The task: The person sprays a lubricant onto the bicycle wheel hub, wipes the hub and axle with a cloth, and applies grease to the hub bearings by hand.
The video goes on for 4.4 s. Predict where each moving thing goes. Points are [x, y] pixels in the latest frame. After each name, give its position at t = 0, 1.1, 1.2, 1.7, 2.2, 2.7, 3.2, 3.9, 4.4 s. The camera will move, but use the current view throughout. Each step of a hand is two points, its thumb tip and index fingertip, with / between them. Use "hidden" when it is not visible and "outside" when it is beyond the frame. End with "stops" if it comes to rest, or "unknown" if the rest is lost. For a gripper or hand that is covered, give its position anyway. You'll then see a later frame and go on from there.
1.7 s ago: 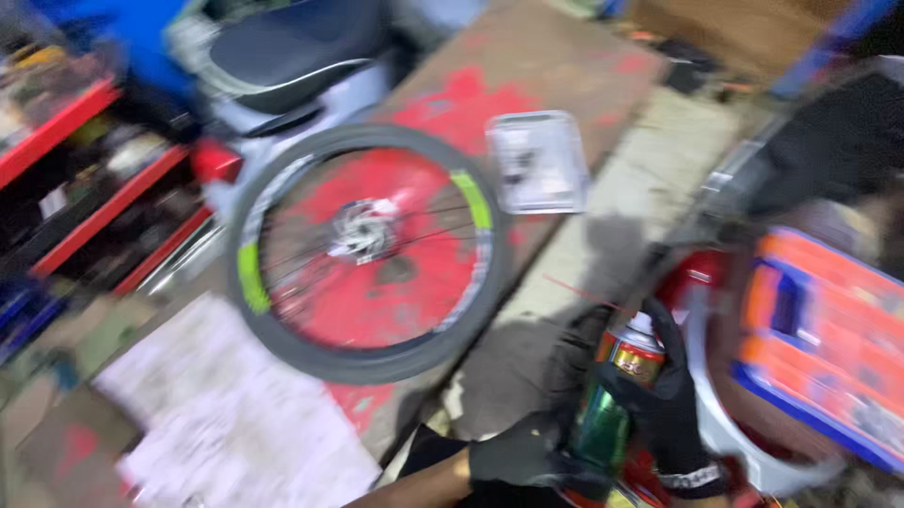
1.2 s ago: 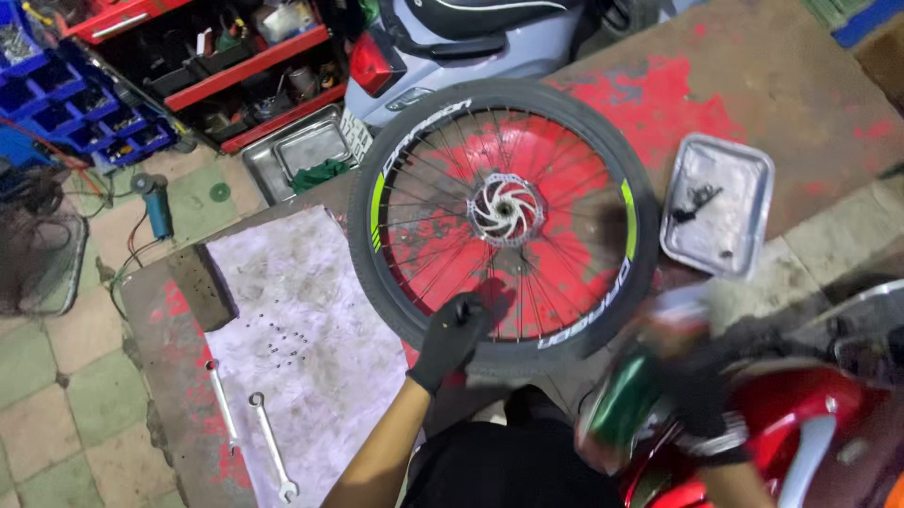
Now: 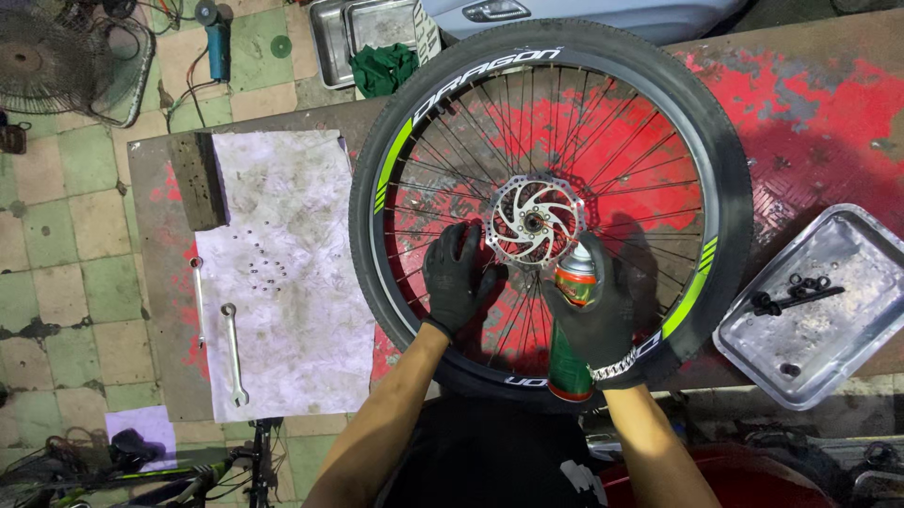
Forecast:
bicycle wheel with disc rotor: [544, 219] [541, 219] [540, 216] [538, 223] [421, 239] [300, 322] [310, 321] [297, 329] [297, 325]
green and orange spray can: [573, 322] [579, 329] [579, 327] [603, 362] [584, 415] outside outside [251, 475] [267, 466]
left hand: [497, 271]/[474, 225] [493, 271]/[471, 228] [492, 272]/[471, 229] [504, 273]/[473, 219] [374, 308]/[352, 271] [247, 390]/[209, 366] [256, 392]/[220, 362] [236, 400]/[196, 368] [255, 394]/[241, 358]
right hand: [545, 286]/[585, 235] [542, 295]/[567, 234] [545, 292]/[577, 234] [573, 320]/[623, 269] [554, 370]/[612, 317] [307, 467]/[316, 428] [242, 482]/[243, 448] [233, 443]/[234, 400] [255, 437]/[278, 402]

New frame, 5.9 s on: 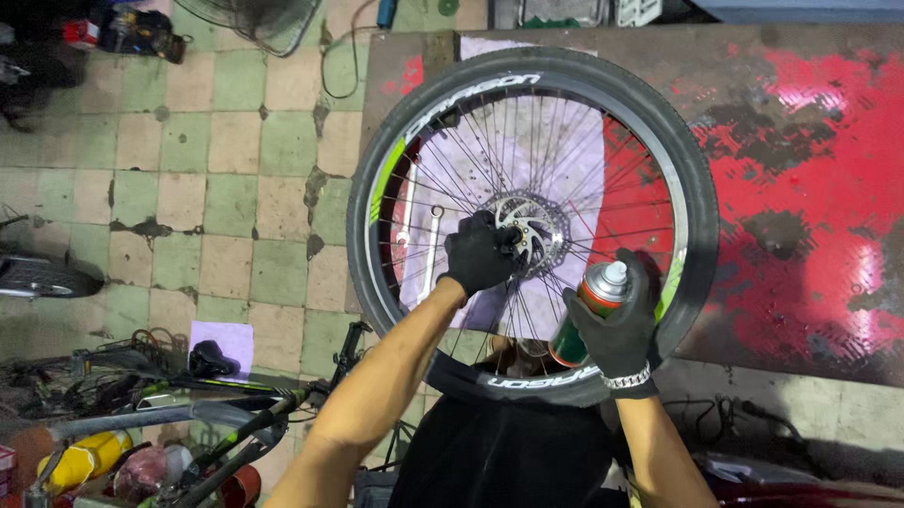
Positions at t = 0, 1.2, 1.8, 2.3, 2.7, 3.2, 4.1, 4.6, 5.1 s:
green and orange spray can: [589, 313] [577, 336] [570, 333] [565, 330] [561, 326] [575, 332] [794, 294] [805, 271] [761, 274]
left hand: [515, 255]/[512, 237] [509, 257]/[512, 238] [510, 253]/[511, 236] [491, 280]/[512, 232] [492, 281]/[511, 231] [509, 264]/[515, 234] [503, 275]/[508, 236] [498, 254]/[491, 232] [406, 286]/[412, 271]
right hand: [565, 296]/[622, 255] [545, 305]/[580, 253] [535, 302]/[562, 247] [527, 300]/[549, 248] [521, 294]/[543, 244] [540, 298]/[569, 246] [787, 285]/[903, 274] [791, 277]/[893, 267] [618, 281]/[698, 278]

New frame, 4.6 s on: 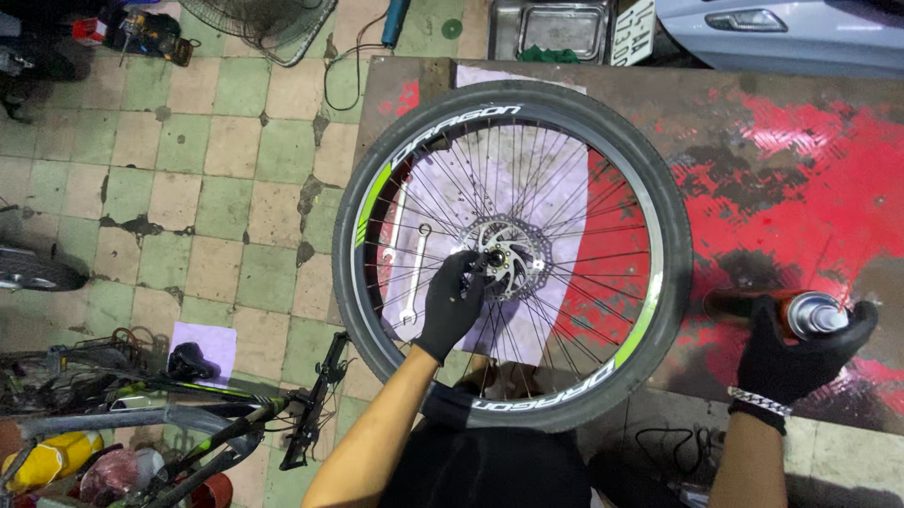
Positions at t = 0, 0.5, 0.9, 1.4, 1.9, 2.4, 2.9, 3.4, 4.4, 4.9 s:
green and orange spray can: [780, 310] [753, 317] stops
small green cloth: hidden hidden hidden hidden hidden hidden [548, 42] [511, 9] [260, 159] [304, 255]
left hand: [481, 276]/[475, 254] [389, 301]/[397, 287] [230, 295]/[245, 286] [184, 187]/[197, 181] [183, 34]/[202, 34] outside [541, 56]/[558, 43] [476, 0]/[479, 0] [260, 132]/[269, 141] [298, 241]/[326, 235]
right hand: [764, 316]/[859, 313] [595, 310]/[668, 314] [296, 279]/[308, 251] [252, 202]/[271, 182] [216, 40]/[237, 26] outside [472, 35]/[478, 54] outside [239, 163]/[255, 163] [326, 260]/[339, 258]

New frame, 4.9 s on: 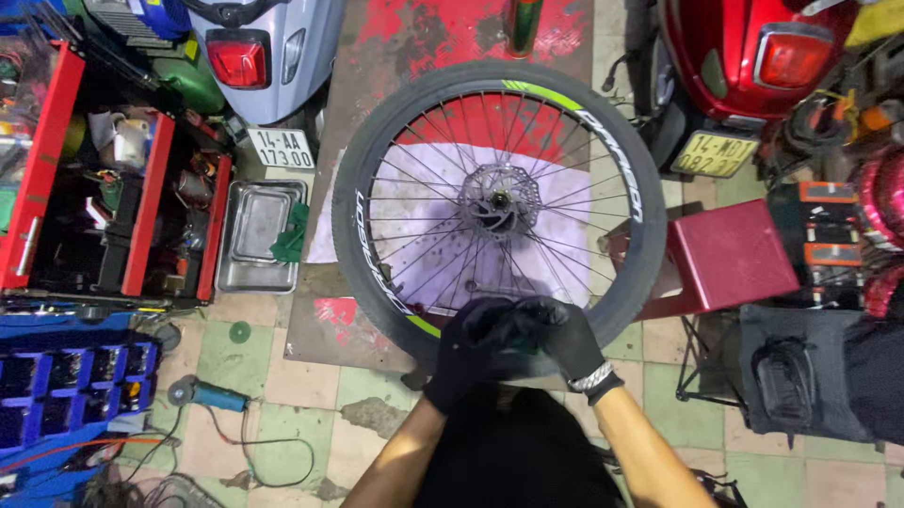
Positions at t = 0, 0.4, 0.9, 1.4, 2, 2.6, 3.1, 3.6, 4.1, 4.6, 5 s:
bicycle wheel with disc rotor: [499, 212] [499, 212] [502, 196] [499, 187] [496, 191] [492, 193] [493, 192] [496, 194] [504, 174] stops
small green cloth: [517, 336] [514, 221] [539, 220] [513, 185] [510, 201] [507, 214] [505, 224] [517, 219] [549, 205] [504, 152] [508, 162]
left hand: [504, 334]/[496, 302] [495, 189]/[491, 184] [514, 189]/[511, 178] [503, 183]/[491, 184] [494, 214]/[468, 213] [490, 215]/[466, 213] [489, 216]/[465, 212] [491, 221]/[468, 213] [542, 200]/[510, 192] [507, 175]/[489, 163] [515, 185]/[506, 176]
right hand: [518, 319]/[514, 308] [520, 235]/[521, 215] [533, 220]/[528, 205] [513, 190]/[503, 177] [499, 221]/[486, 210] [498, 209]/[489, 201] [507, 212]/[502, 206] [484, 206]/[491, 202] [554, 208]/[542, 217] [542, 176]/[537, 182] [548, 190]/[543, 190]

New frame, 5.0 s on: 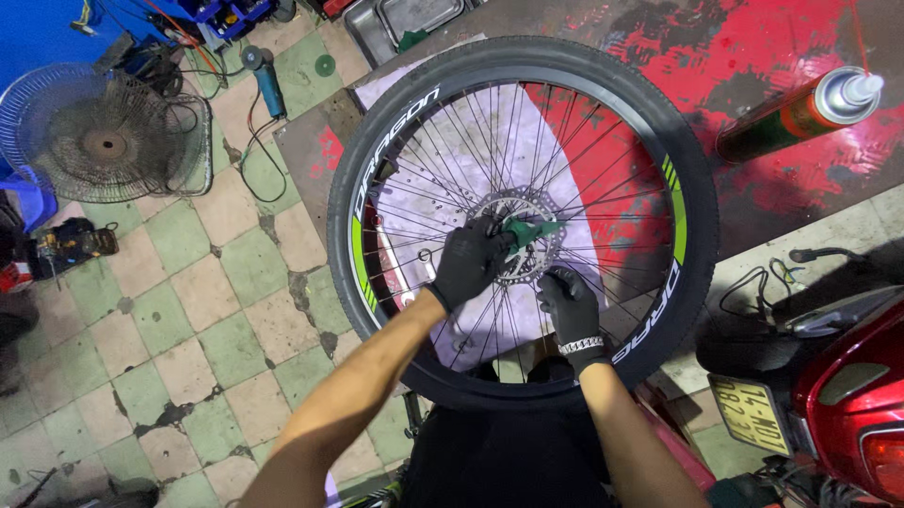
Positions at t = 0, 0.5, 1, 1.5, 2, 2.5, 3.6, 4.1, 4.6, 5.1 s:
bicycle wheel with disc rotor: [521, 226] [527, 219] [524, 223] [525, 228] [524, 228] [523, 226] [523, 229] [504, 267] [620, 309] [534, 298]
small green cloth: [527, 230] [518, 252] [526, 226] [535, 244] [522, 218] [514, 254] [416, 307] [335, 356] [440, 342] [444, 422]
left hand: [505, 252]/[511, 237] [514, 250]/[523, 232] [525, 237]/[528, 240] [530, 251]/[512, 248] [513, 233]/[511, 212] [518, 234]/[516, 227] [408, 317]/[404, 310] [338, 364]/[339, 358] [420, 334]/[427, 317] [477, 432]/[446, 418]
right hand: [545, 280]/[547, 274] [543, 275]/[539, 265] [534, 278]/[537, 273] [537, 279]/[533, 280] [536, 278]/[534, 274] [537, 278]/[537, 274] [522, 292]/[535, 297] [533, 283]/[542, 296] [529, 326]/[550, 344] [493, 358]/[480, 310]

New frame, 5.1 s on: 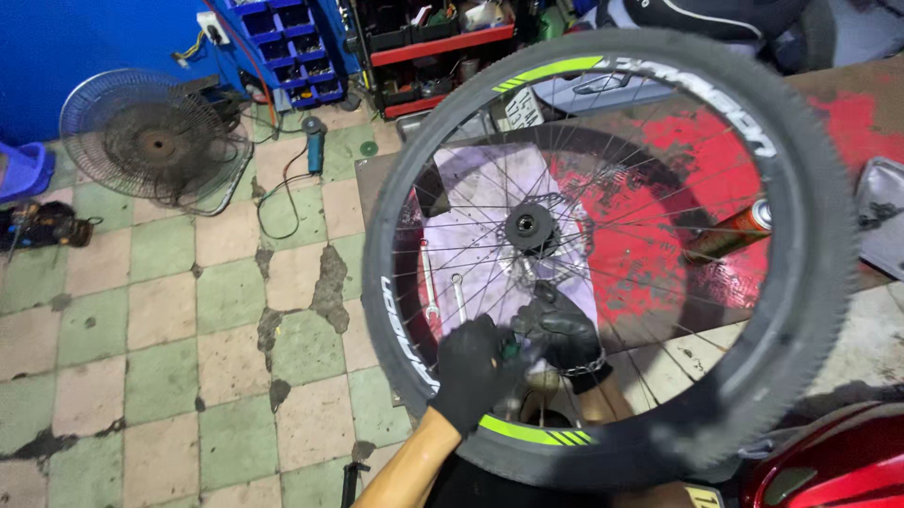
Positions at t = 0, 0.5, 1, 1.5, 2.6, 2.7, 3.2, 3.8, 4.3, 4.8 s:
bicycle wheel with disc rotor: [593, 261] [570, 254] [549, 262] [549, 246] [549, 237] [552, 236] [551, 237] [557, 224] [537, 236] [529, 241]
small green cloth: [508, 347] hidden hidden hidden [544, 239] [538, 244] [542, 251] [561, 278] [530, 246] [521, 248]
left hand: [540, 352]/[507, 349] [562, 323]/[550, 333] [562, 332]/[552, 341] [538, 316]/[530, 312] [548, 257]/[535, 242] [535, 261]/[527, 248] [542, 244]/[543, 246] [567, 277]/[560, 261] [520, 263]/[508, 239] [516, 264]/[503, 246]
right hand: [539, 323]/[532, 287] [579, 331]/[567, 318] [618, 331]/[613, 330] [672, 263]/[673, 261] [558, 291]/[571, 256] [559, 285]/[571, 253] [555, 282]/[567, 259] [560, 288]/[558, 273] [519, 249]/[530, 242] [518, 254]/[520, 247]

